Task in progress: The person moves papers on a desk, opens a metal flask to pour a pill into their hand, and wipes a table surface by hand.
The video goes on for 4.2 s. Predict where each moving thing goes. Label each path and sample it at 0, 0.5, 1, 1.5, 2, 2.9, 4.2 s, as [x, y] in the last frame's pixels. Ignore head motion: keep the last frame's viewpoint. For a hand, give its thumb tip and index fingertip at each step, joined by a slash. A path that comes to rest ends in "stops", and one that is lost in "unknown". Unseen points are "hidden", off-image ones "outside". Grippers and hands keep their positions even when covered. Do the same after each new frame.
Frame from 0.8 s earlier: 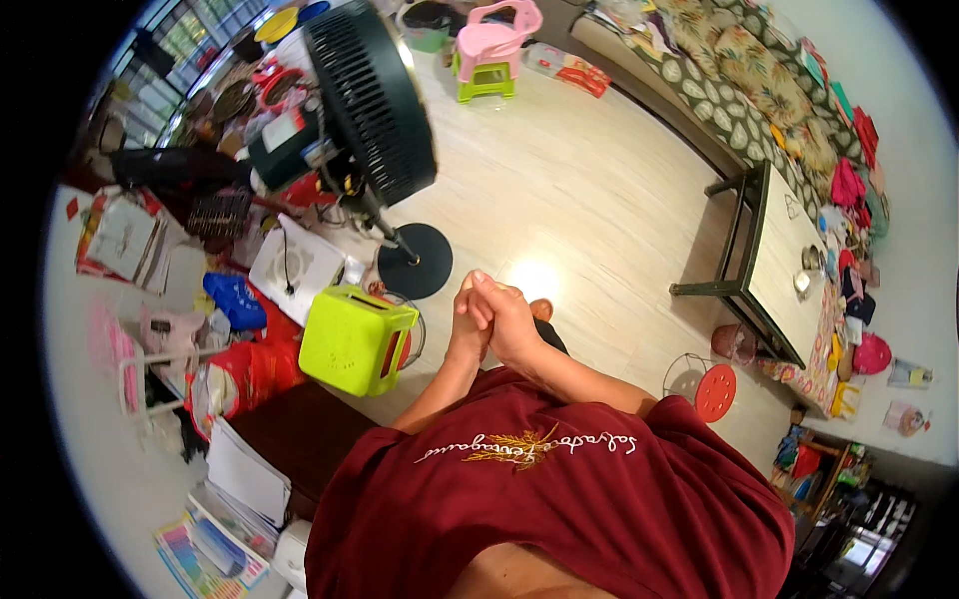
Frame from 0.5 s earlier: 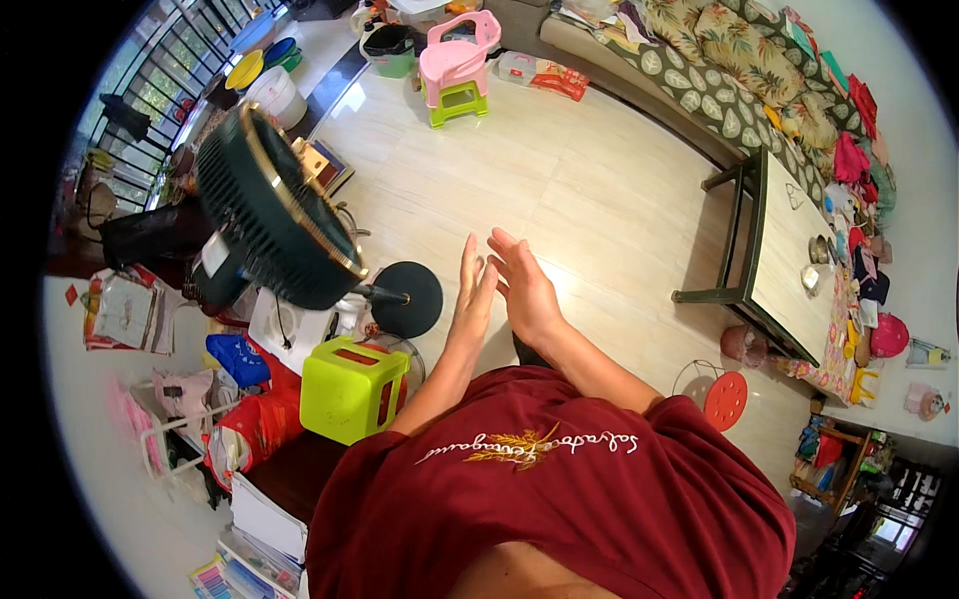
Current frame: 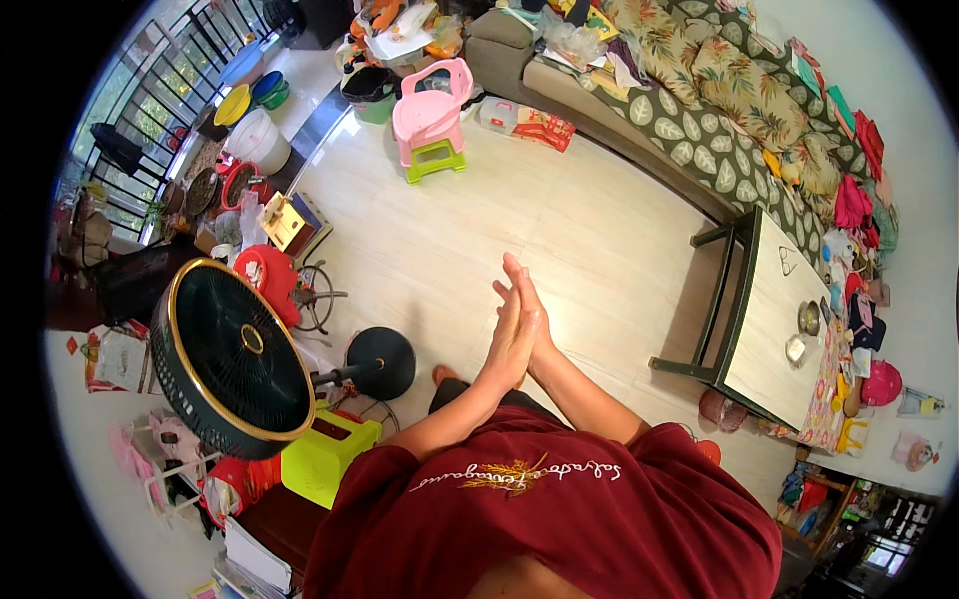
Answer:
left hand: [536, 308]/[520, 282] [529, 179]/[549, 180] [498, 139]/[512, 144] [534, 91]/[546, 101] [579, 69]/[587, 83] [578, 31]/[578, 46] [592, 25]/[593, 32]
right hand: [527, 269]/[509, 258] [508, 179]/[500, 190] [477, 131]/[477, 148] [516, 96]/[515, 105] [566, 70]/[562, 77] [565, 22]/[561, 26] [577, 22]/[570, 28]

